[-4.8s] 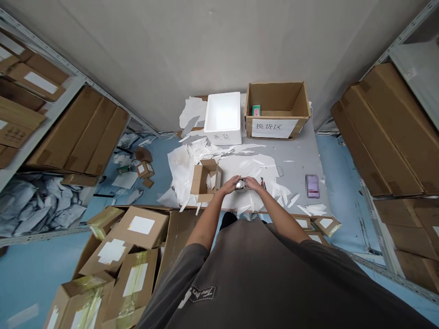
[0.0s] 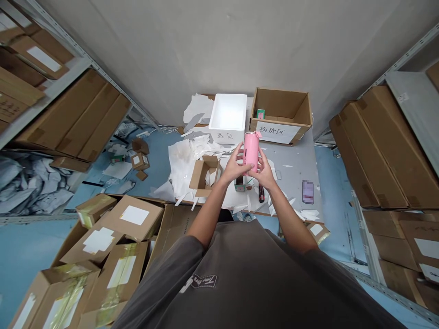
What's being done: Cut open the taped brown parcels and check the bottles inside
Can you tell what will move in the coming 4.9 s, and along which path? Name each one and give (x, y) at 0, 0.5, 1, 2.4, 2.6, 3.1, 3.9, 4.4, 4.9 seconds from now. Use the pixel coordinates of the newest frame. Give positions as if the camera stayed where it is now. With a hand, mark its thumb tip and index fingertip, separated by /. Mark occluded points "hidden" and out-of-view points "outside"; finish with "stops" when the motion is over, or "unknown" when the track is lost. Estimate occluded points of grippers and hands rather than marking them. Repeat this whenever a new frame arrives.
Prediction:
pink bottle: (251, 153) (252, 157) (254, 157) (248, 156) (247, 158) (246, 161) (239, 174) (242, 183) hidden
left hand: (254, 166)/(243, 141) (255, 169)/(240, 143) (260, 167)/(242, 139) (249, 159)/(236, 134) (247, 160)/(237, 135) (241, 150)/(236, 136) (238, 167)/(236, 156) (241, 183)/(244, 177) (241, 187)/(243, 187)
right hand: (245, 171)/(258, 146) (244, 174)/(257, 150) (250, 174)/(262, 151) (244, 174)/(261, 147) (244, 177)/(257, 148) (242, 179)/(257, 152) (242, 190)/(249, 171) (239, 189)/(242, 175) (240, 191)/(242, 176)

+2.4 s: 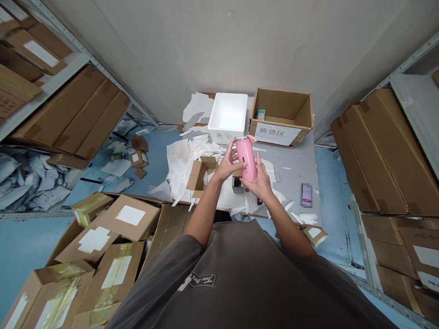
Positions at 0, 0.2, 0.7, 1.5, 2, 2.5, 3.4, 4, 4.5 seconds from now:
pink bottle: (246, 159) (245, 161) (244, 164) (237, 176) (240, 184) hidden hidden hidden hidden
left hand: (247, 163)/(234, 136) (245, 164)/(235, 137) (239, 153)/(234, 138) (236, 169)/(234, 158) (239, 185)/(242, 178) (239, 189)/(241, 189) (237, 192)/(239, 184) (241, 195)/(240, 188) (241, 193)/(240, 186)
right hand: (242, 178)/(260, 150) (241, 180)/(255, 151) (239, 183)/(256, 155) (240, 192)/(247, 172) (237, 191)/(240, 176) (238, 193)/(241, 177) (240, 193)/(240, 182) stops

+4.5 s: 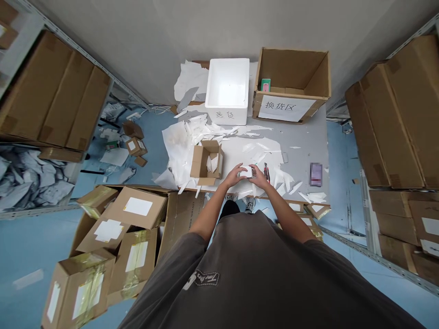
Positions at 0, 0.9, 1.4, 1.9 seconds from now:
green and white product box: (246, 173) (244, 163) (269, 96) (284, 69)
left hand: (248, 178)/(247, 171) (245, 167)/(242, 154) (267, 91)/(264, 77) (285, 51)/(280, 46)
right hand: (246, 180)/(247, 166) (242, 169)/(247, 158) (266, 100)/(277, 93) (286, 62)/(292, 62)

